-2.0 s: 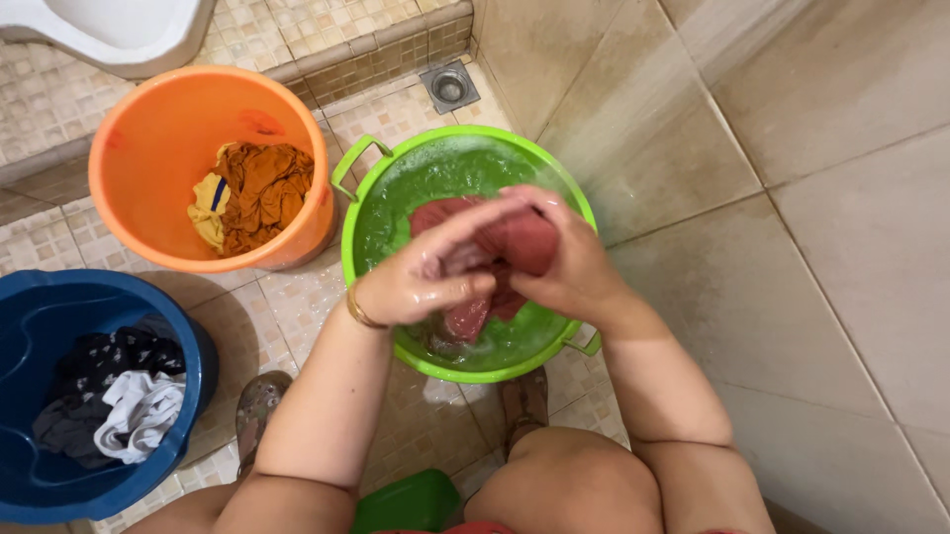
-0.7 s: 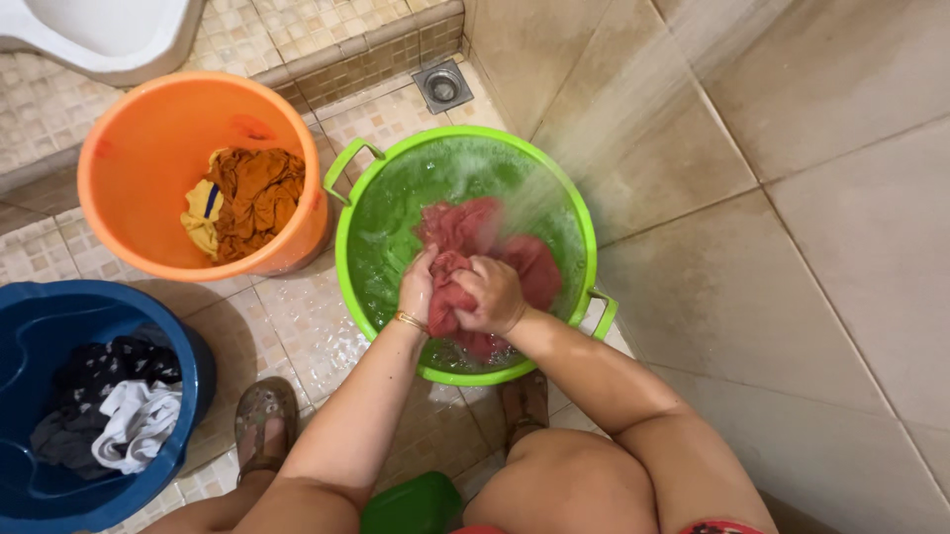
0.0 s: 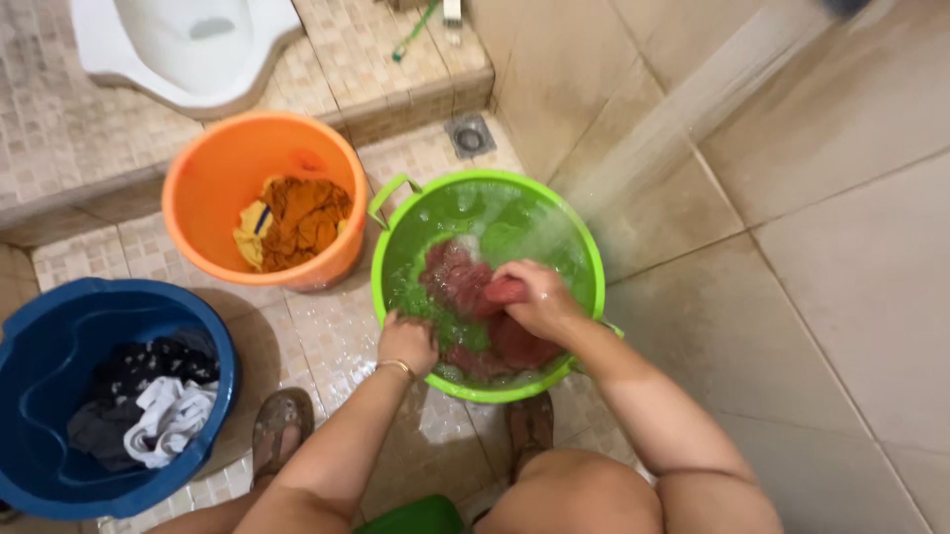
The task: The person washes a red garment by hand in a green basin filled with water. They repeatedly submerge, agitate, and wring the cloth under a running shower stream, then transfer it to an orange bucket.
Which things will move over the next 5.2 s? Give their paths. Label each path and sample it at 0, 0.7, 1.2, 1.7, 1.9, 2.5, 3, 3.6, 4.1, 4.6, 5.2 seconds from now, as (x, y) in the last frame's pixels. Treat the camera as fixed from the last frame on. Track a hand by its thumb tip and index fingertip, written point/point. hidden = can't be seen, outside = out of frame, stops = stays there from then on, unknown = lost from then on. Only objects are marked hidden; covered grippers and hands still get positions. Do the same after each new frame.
red ribbed garment: (487, 304) (487, 288) (484, 297) (486, 298) (475, 305) (468, 306) (543, 278) (464, 331) (458, 316) (470, 316) (469, 307)
left hand: (437, 335)/(433, 331) (437, 328)/(432, 331) (436, 331)/(430, 334) (432, 337)/(426, 341) (433, 338)/(426, 340) (433, 340)/(425, 343) (433, 337)/(427, 341) (432, 337)/(425, 339) (448, 279)/(464, 270) (459, 306)/(454, 304) (475, 331)/(470, 289)
right hand: (511, 299)/(499, 279) (496, 258)/(500, 263) (480, 305)/(485, 284) (517, 290)/(504, 244) (498, 300)/(473, 279) (495, 308)/(489, 283) (546, 325)/(523, 274) (484, 344)/(465, 318) (447, 339)/(440, 304) (483, 311)/(477, 283) (441, 357)/(435, 320)

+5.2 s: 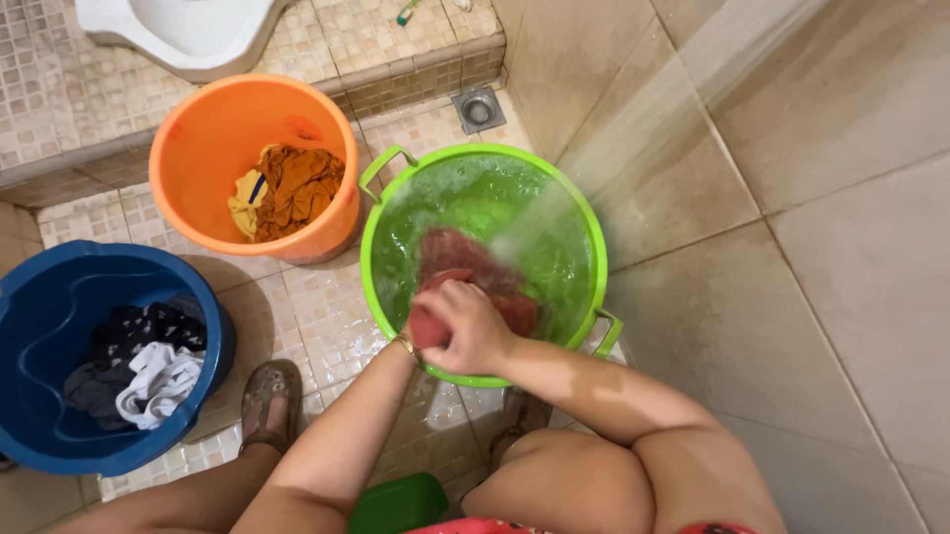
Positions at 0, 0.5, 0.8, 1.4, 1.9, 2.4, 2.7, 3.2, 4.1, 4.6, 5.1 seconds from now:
red ribbed garment: (463, 289) (453, 299) (470, 304) (457, 269) (465, 252) (472, 281) (483, 270) (494, 265) (442, 224) (431, 252) (465, 319)
left hand: (470, 314)/(467, 270) (463, 325)/(443, 301) (442, 330)/(445, 307) (433, 331)/(432, 302) (450, 324)/(441, 312) (433, 243)/(488, 225) (433, 228)/(490, 219) (474, 233)/(498, 247) (504, 217)/(511, 229) (497, 219)/(498, 217) (458, 290)/(472, 285)
right hand: (429, 342)/(422, 303) (463, 287)/(462, 270) (473, 278)/(471, 267) (480, 282)/(459, 235) (471, 286)/(481, 258) (513, 345)/(483, 326) (579, 360)/(549, 357) (509, 289)/(463, 277) (504, 318)/(520, 288) (510, 326)/(531, 293) (472, 337)/(488, 314)

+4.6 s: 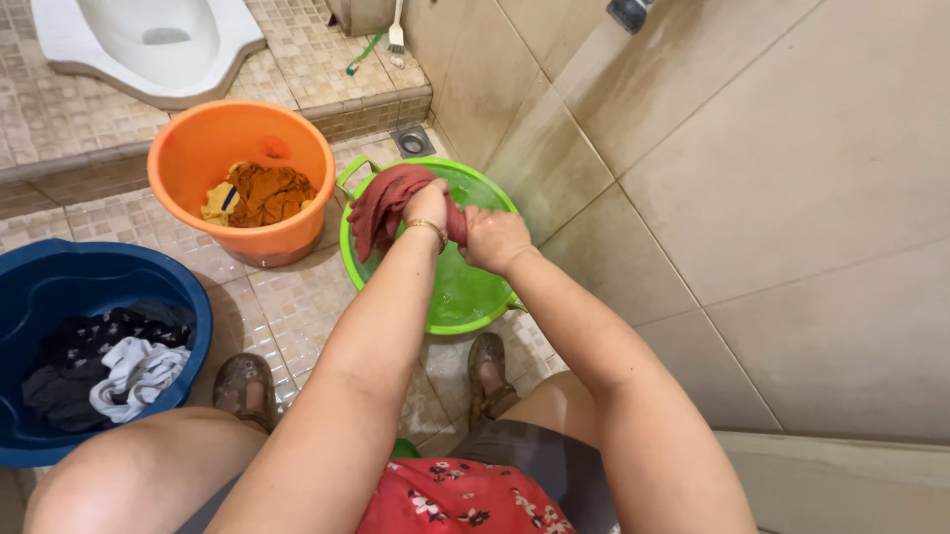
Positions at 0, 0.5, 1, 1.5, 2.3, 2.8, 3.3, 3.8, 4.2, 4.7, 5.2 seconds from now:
red ribbed garment: (401, 205) (421, 278) (416, 288) (447, 260) (440, 259) (437, 226) (443, 259) (444, 277) (443, 227) (436, 248) (446, 259)
left hand: (446, 184)/(446, 186) (413, 258)/(423, 256) (399, 275)/(401, 280) (404, 224)/(404, 223) (424, 272)/(400, 269) (435, 219)/(448, 201) (431, 242)/(429, 238) (413, 250)/(420, 253) (376, 190)/(384, 193) (429, 274)/(403, 226) (420, 232)/(417, 230)
right hand: (463, 250)/(476, 224) (430, 281)/(439, 270) (425, 291)/(439, 275) (492, 247)/(489, 249) (446, 294)/(451, 274) (452, 268)/(440, 250) (462, 266)/(475, 233) (469, 251)/(466, 251) (509, 195)/(509, 196) (467, 290)/(466, 249) (478, 254)/(479, 253)

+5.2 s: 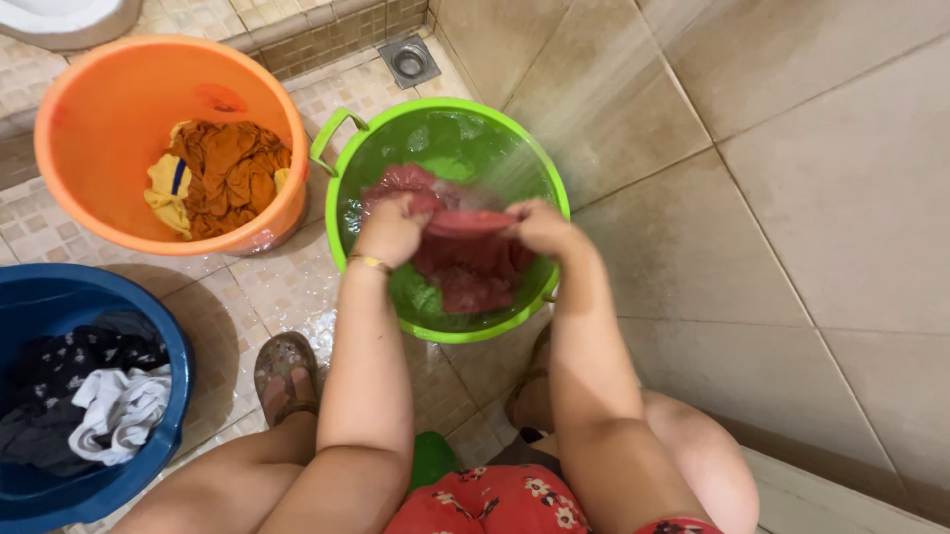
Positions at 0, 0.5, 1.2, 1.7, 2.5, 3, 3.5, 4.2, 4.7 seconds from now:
red ribbed garment: (463, 245) (453, 209) (466, 224) (455, 257) (448, 217) (436, 195) (448, 226) (430, 244) (437, 266)
left hand: (427, 214)/(422, 209) (458, 190)/(478, 181) (404, 211)/(402, 212) (428, 207)/(450, 215) (403, 138)/(442, 137) (342, 160)/(355, 147) (424, 233)/(394, 218) (409, 217)/(423, 219) (404, 224)/(402, 220)
right hand: (503, 235)/(504, 231) (466, 239)/(480, 183) (502, 201)/(502, 169) (461, 246)/(462, 220) (438, 216)/(451, 208) (474, 198)/(504, 120) (462, 241)/(457, 218) (413, 262)/(424, 247) (459, 255)/(466, 228)

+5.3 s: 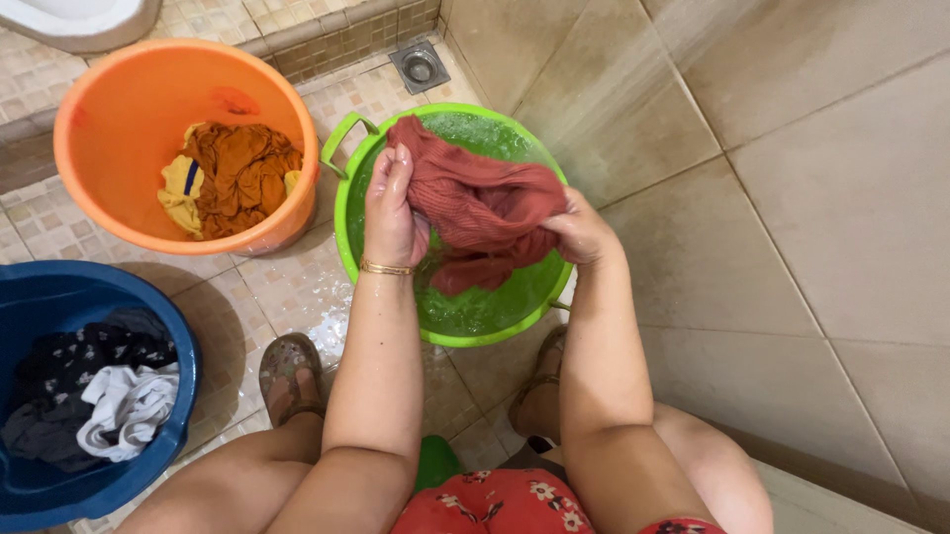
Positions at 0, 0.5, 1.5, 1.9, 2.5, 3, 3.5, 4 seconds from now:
red ribbed garment: (478, 205) (444, 243) (460, 241) (445, 250) (490, 226) (430, 255) (461, 251) (458, 257)
left hand: (399, 153)/(410, 156) (419, 221)/(398, 204) (413, 225)/(408, 222) (406, 240)/(399, 230) (408, 234)/(401, 226) (411, 237)/(409, 232) (420, 224)/(413, 221) (413, 227)/(432, 227)
right hand: (528, 215)/(516, 185) (472, 270)/(472, 246) (488, 243)/(484, 196) (468, 249)/(475, 232) (521, 195)/(546, 160) (452, 279)/(448, 249) (476, 232)/(478, 199) (482, 252)/(473, 215)

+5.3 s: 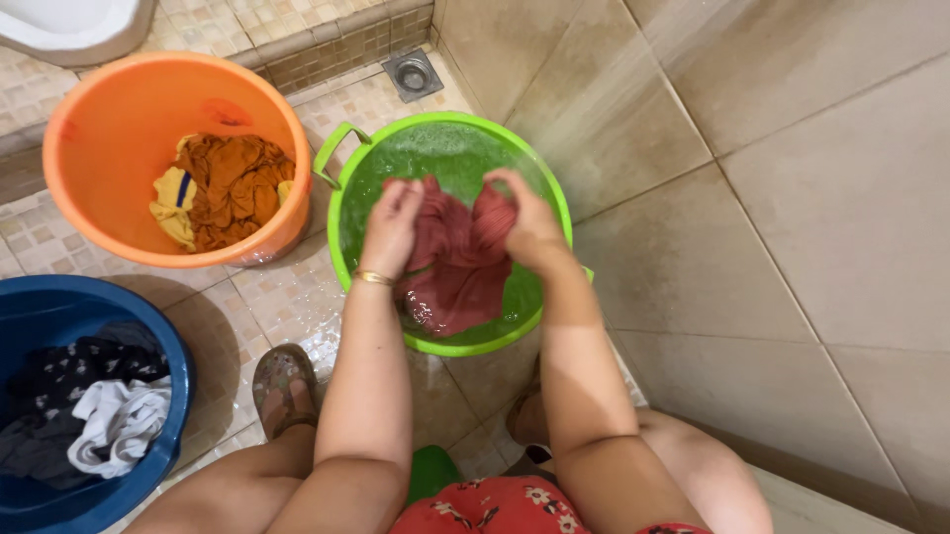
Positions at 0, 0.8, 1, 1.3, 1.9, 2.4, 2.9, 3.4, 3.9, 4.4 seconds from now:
red ribbed garment: (457, 252) (466, 247) (495, 234) (442, 247) (435, 263) (448, 252) (463, 270) (482, 242) (442, 267) (471, 278)
left hand: (420, 184)/(426, 196) (432, 267)/(415, 247) (431, 251)/(420, 234) (412, 260)/(389, 234) (410, 227)/(454, 240) (440, 238)/(443, 236) (444, 249)/(440, 242) (425, 239)/(420, 234) (435, 254)/(444, 279) (431, 246)/(510, 278)
right hand: (502, 224)/(489, 182) (520, 232)/(526, 180) (533, 221)/(561, 171) (482, 242)/(472, 210) (437, 271)/(430, 245) (474, 249)/(476, 228) (496, 251)/(498, 226) (535, 238)/(543, 186) (468, 272)/(465, 238) (503, 283)/(497, 247)

